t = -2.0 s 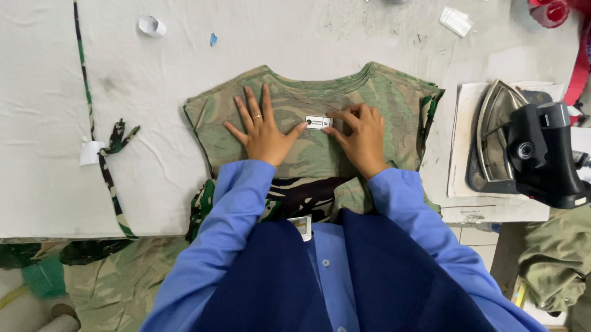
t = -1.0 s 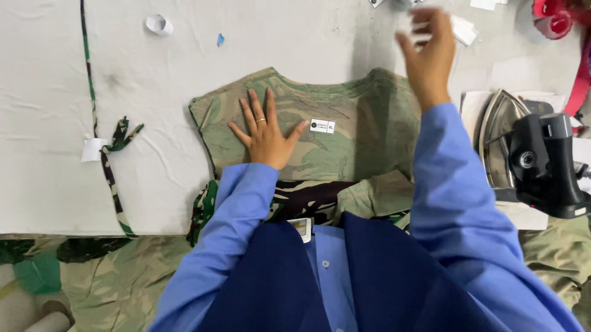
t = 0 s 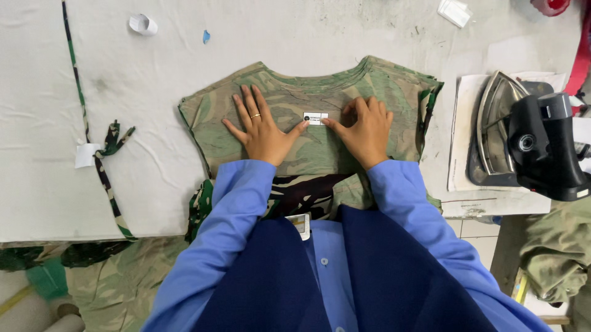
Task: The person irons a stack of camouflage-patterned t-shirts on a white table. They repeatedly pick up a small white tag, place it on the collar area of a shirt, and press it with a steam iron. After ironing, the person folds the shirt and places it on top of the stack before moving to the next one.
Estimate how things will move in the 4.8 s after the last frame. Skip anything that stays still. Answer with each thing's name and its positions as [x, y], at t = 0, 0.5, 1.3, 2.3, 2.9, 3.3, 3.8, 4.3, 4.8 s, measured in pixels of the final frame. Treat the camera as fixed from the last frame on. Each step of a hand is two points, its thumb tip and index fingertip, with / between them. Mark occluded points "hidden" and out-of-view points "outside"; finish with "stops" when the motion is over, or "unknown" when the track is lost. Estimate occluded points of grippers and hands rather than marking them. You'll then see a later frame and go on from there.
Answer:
black and silver steam iron: [529, 140] [529, 140] [476, 133] [512, 140] [525, 145] stops
camouflage t-shirt panel: hidden hidden hidden hidden [363, 179] [342, 189] [316, 203] [316, 218] [314, 133]
left hand: [305, 127]/[255, 88] [306, 127]/[256, 88] [215, 96]/[204, 96] [291, 187]/[284, 167] [328, 207]/[330, 181] [223, 105]/[222, 95] [213, 232]/[234, 210] [226, 244]/[225, 242] [234, 86]/[229, 84]
right hand: [324, 124]/[349, 115] [324, 123]/[348, 117] [466, 113]/[489, 92] [510, 108]/[544, 103] [401, 144]/[400, 147] [392, 97]/[410, 84] [415, 226]/[408, 212] [416, 219]/[428, 218] [386, 91]/[398, 86]

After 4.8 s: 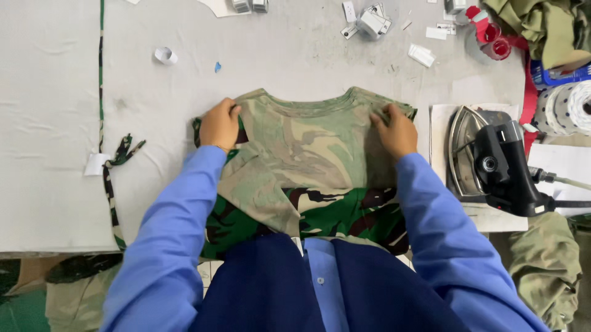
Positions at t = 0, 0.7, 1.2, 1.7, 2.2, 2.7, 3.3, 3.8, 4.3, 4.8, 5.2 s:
black and silver steam iron: [493, 160] [493, 160] [493, 160] [493, 160] [493, 160] [493, 160] [493, 160] [454, 145] [315, 132] [481, 156] [490, 153]
small white size tag: hidden hidden [382, 21] [315, 135] [308, 136] stops
left hand: [240, 107]/[235, 107] [293, 165]/[288, 130] [304, 199]/[295, 188] [249, 208]/[242, 212] [300, 137]/[267, 104] [299, 140]/[264, 101] [294, 134]/[261, 103] [220, 114]/[210, 112] [216, 114]/[205, 115] [285, 212]/[277, 202] [273, 191]/[272, 187]
right hand: [372, 117]/[382, 113] [337, 148]/[339, 114] [380, 30]/[383, 26] [327, 140]/[328, 137] [316, 139]/[338, 131] [318, 141]/[342, 131] [350, 130]/[370, 122] [442, 126]/[457, 115] [285, 142]/[290, 119] [477, 122]/[502, 117] [310, 221]/[311, 198]

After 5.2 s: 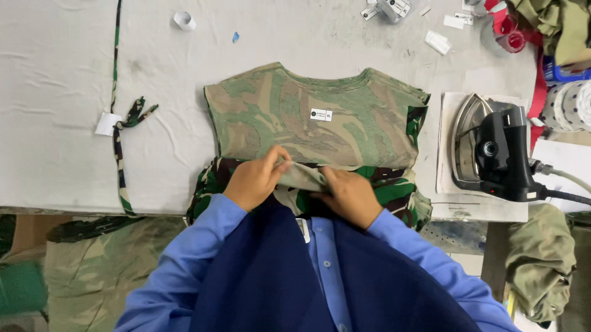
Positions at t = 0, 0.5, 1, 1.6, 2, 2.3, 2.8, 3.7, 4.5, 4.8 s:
small white size tag: hidden hidden hidden hidden hidden [399, 9] [365, 42] [332, 116] [326, 109] [323, 109]
camouflage t-shirt panel: [303, 178] [316, 127] [324, 128] [319, 121] stops
left hand: [287, 162]/[285, 159] [265, 94]/[254, 88] [272, 85]/[266, 82] [326, 157]/[336, 127] [336, 127]/[335, 91] [288, 108]/[271, 79] [228, 105]/[215, 98] [233, 97]/[224, 99] [308, 111]/[281, 83] [310, 118]/[276, 75]
right hand: [318, 198]/[321, 175] [372, 105]/[389, 116] [411, 94]/[409, 96] [332, 154]/[332, 127] [404, 8]/[409, 1] [401, 11]/[406, 7] [373, 43]/[374, 38] [343, 126]/[353, 123] [331, 116]/[352, 108] [325, 117]/[348, 108]

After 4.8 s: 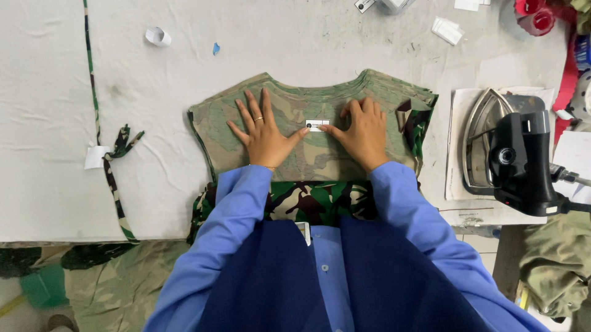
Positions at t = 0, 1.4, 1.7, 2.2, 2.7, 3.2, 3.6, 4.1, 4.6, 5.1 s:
black and silver steam iron: [511, 153] [339, 131] [331, 126] [501, 156] [509, 155] stops
camouflage t-shirt panel: hidden hidden hidden hidden [314, 202] [315, 203] [314, 213] [317, 207] [315, 169] [320, 142]
left hand: [305, 133]/[264, 91] [219, 105]/[215, 99] [219, 105]/[216, 100] [269, 140]/[255, 125] [320, 227]/[312, 213] [278, 229]/[282, 219] [291, 250]/[275, 244] [267, 225]/[270, 226] [234, 161]/[225, 158] [248, 105]/[242, 104]
right hand: [322, 131]/[347, 118] [311, 143]/[322, 115] [301, 132]/[316, 105] [489, 125]/[537, 113] [330, 212]/[331, 212] [365, 231]/[357, 219] [363, 244]/[364, 242] [400, 229]/[393, 222] [402, 146]/[406, 136] [409, 102]/[410, 100]

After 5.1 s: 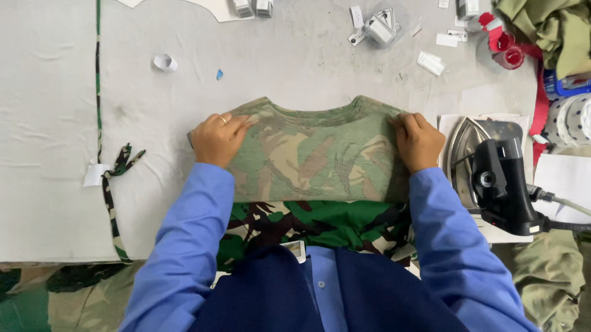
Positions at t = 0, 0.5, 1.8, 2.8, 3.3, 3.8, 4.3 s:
small white size tag: hidden hidden [353, 139] [313, 144] stops
left hand: [248, 124]/[242, 123] [302, 173]/[308, 143] [360, 196]/[366, 183] [303, 150]/[266, 107] [302, 150]/[266, 109] [289, 144]/[257, 111] [302, 150]/[269, 112]
right hand: [399, 123]/[400, 122] [385, 50]/[386, 51] [342, 134]/[343, 128] [325, 149]/[343, 142] [323, 149]/[343, 142] [377, 148]/[390, 146] [323, 147]/[340, 143]

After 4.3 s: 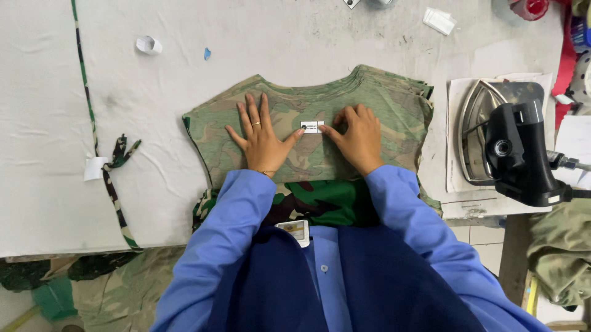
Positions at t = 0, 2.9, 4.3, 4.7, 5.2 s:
black and silver steam iron: [507, 144] [329, 131] [508, 152] stops
camouflage t-shirt panel: hidden hidden [312, 185] [312, 141] [318, 145]
left hand: [301, 134]/[264, 97] [213, 178]/[187, 145] [250, 178]/[252, 178] [243, 118]/[236, 114] [239, 112]/[234, 106]
right hand: [323, 130]/[340, 125] [308, 135]/[326, 110] [371, 196]/[373, 180] [383, 114]/[388, 106] [397, 93]/[402, 90]

